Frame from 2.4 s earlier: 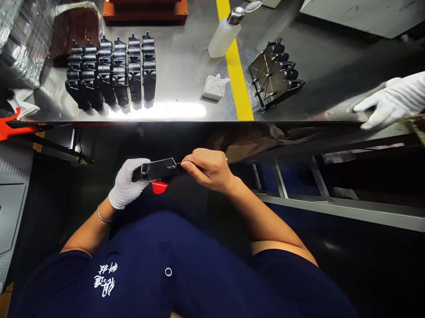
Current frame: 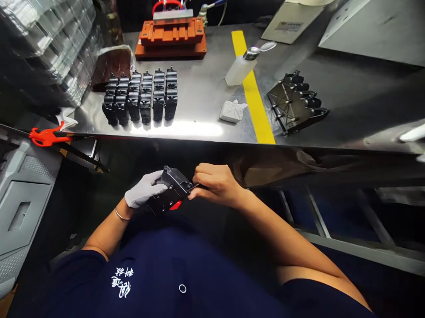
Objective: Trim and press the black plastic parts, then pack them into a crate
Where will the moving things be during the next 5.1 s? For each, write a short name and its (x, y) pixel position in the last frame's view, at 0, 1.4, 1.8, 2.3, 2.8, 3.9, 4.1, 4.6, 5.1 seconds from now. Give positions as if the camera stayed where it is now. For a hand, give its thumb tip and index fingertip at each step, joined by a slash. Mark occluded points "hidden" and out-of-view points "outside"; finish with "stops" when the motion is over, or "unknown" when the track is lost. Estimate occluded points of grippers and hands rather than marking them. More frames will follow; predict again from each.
black plastic part: (170, 189) (181, 157) (155, 168) (152, 171) (156, 173) (157, 175) (159, 176) (159, 176) (163, 183)
thin metal trimming knife: (196, 185) (211, 164) (187, 177) (186, 161) (190, 169) (189, 193) (192, 200) (195, 187) (214, 172)
left hand: (169, 187)/(174, 175) (172, 177)/(168, 175) (157, 166)/(163, 162) (152, 169)/(156, 163) (155, 171)/(160, 164) (160, 189)/(162, 166) (162, 187)/(164, 165) (162, 178)/(166, 169) (158, 172)/(178, 178)
right hand: (187, 198)/(197, 187) (198, 158)/(195, 160) (174, 180)/(171, 171) (183, 163)/(177, 158) (178, 164)/(177, 165) (188, 217)/(185, 203) (183, 212)/(194, 204) (183, 192)/(193, 191) (199, 180)/(194, 167)

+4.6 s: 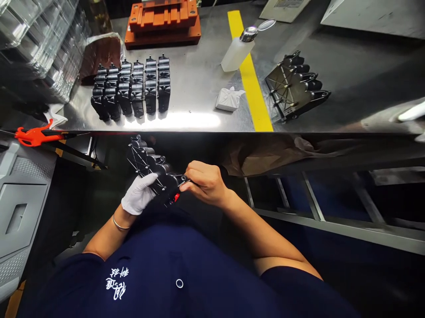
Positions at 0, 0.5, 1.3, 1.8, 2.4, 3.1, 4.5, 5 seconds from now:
thin metal trimming knife: (190, 181) (209, 164) (195, 170) (193, 174) (187, 185) (188, 173) (191, 160) (179, 165)
left hand: (157, 173)/(161, 163) (153, 167)/(174, 172) (154, 166)/(153, 155) (150, 168)/(155, 157) (156, 181)/(160, 167) (155, 172)/(163, 164) (144, 166)/(148, 153) (149, 169)/(156, 157)
right hand: (178, 187)/(189, 185) (194, 174)/(189, 160) (179, 171)/(172, 168) (179, 168)/(177, 174) (174, 203)/(181, 188) (179, 176)/(185, 178) (187, 154)/(185, 173) (174, 163)/(170, 170)

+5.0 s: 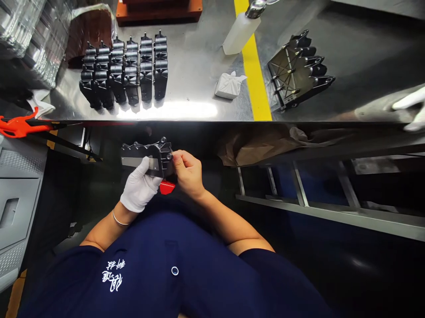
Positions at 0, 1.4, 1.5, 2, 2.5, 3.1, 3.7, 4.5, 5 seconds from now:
black plastic part: (147, 159) (146, 170) (135, 158) (126, 156) (134, 159) (133, 161) (132, 159) (147, 164) (149, 165)
thin metal trimming knife: (177, 155) (188, 143) (187, 154) (178, 165) (186, 160) (192, 166) (196, 167) (203, 165) (199, 170)
left hand: (145, 160)/(153, 148) (151, 172)/(148, 161) (145, 165)/(141, 155) (149, 164)/(135, 147) (150, 164)/(146, 154) (151, 162)/(148, 157) (152, 165)/(150, 162) (155, 165)/(157, 161) (154, 165)/(158, 161)
right hand: (172, 154)/(167, 162) (187, 139)/(179, 150) (181, 149)/(175, 159) (171, 164)/(176, 176) (174, 154)/(174, 157) (170, 160)/(170, 165) (169, 168)/(177, 176) (172, 176)/(183, 179) (176, 186)/(193, 189)

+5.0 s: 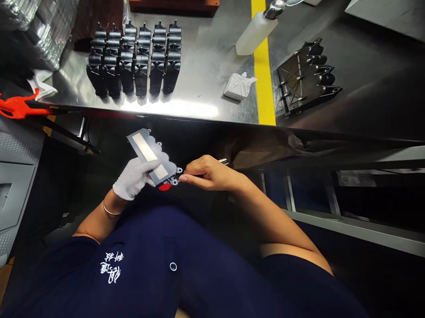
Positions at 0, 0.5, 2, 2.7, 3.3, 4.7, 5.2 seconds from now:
black plastic part: (153, 158) (169, 168) (165, 177) (166, 181) (164, 177) stops
thin metal trimming knife: (205, 167) (197, 175) (187, 166) (187, 171) (187, 169) (191, 173) (190, 175)
right hand: (180, 181)/(196, 186) (177, 181)/(173, 159) (181, 162)/(181, 175) (180, 171)/(194, 184) (184, 168)/(185, 179) (178, 186)/(188, 178) (180, 183)/(190, 185)

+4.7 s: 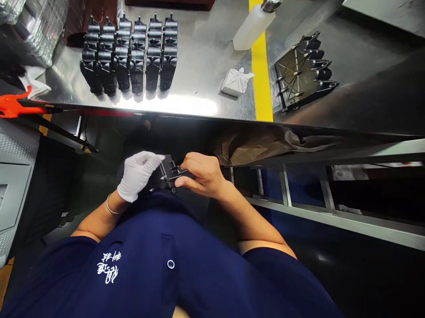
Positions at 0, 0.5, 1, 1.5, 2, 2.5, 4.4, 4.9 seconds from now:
black plastic part: (163, 175) (162, 174) (158, 174) (158, 175) (158, 173) (163, 172) (183, 50) (183, 50)
thin metal trimming knife: (188, 170) (187, 173) (201, 162) (197, 164) (190, 162) (186, 173) hidden hidden
orange air blow gun: (11, 106) (11, 106) (11, 106) (11, 106) (11, 106) (11, 106) hidden outside
left hand: (164, 155)/(159, 163) (164, 152)/(160, 160) (158, 144)/(159, 156) (157, 146)/(156, 159) (157, 144)/(156, 160) (162, 150)/(158, 159) unknown
right hand: (174, 184)/(185, 176) (177, 181)/(188, 183) (182, 158)/(179, 162) (179, 160)/(177, 164) (181, 165)/(178, 171) (179, 176)/(181, 187) (197, 77)/(198, 75) (315, 65)/(341, 57)

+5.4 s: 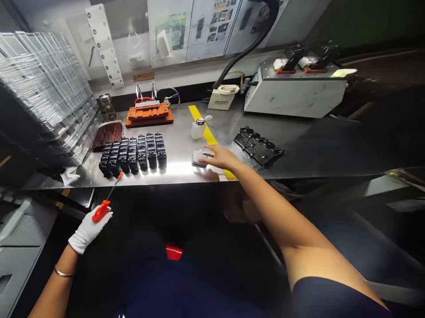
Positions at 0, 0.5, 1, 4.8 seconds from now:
orange air blow gun: (102, 211) (134, 239) (53, 234) (275, 256)
white cloth-wrapped pad: (201, 157) (197, 222) (126, 200) hidden
left hand: (110, 212)/(107, 209) (139, 255)/(134, 252) (86, 236)/(88, 245) (293, 282)/(294, 275)
right hand: (199, 161)/(200, 149) (192, 227)/(193, 227) (118, 206)/(120, 196) (254, 261)/(251, 254)

